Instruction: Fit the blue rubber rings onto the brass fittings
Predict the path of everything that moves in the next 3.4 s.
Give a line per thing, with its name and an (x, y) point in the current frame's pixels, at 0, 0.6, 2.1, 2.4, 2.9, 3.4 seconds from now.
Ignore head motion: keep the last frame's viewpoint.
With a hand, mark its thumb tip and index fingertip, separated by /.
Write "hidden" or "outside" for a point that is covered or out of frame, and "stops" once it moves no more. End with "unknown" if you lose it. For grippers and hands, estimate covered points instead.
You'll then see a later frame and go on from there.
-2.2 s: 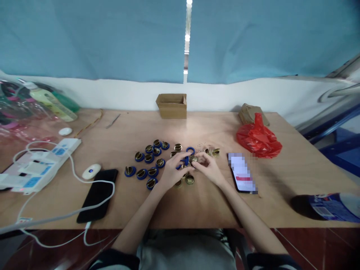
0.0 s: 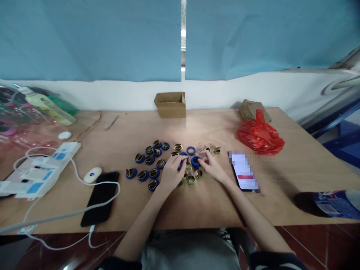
left hand: (184, 160)/(188, 157) (177, 157)/(177, 152) (192, 160)/(188, 157) (194, 165)/(191, 159) (195, 169)/(195, 157) (195, 169)/(197, 157)
right hand: (197, 159)/(199, 156) (199, 158)/(198, 157) (192, 166)/(193, 156) (196, 165)/(196, 157) (197, 164)/(197, 158) (198, 162)/(199, 160)

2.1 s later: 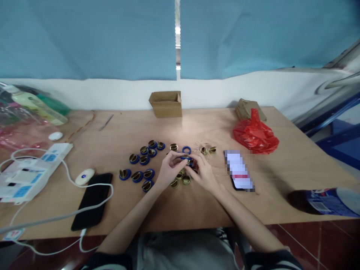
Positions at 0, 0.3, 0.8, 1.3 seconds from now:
left hand: (187, 160)/(183, 157) (189, 165)/(186, 159) (190, 169)/(190, 156) (191, 169)/(192, 157)
right hand: (187, 166)/(188, 156) (191, 165)/(191, 157) (192, 164)/(192, 158) (193, 162)/(194, 160)

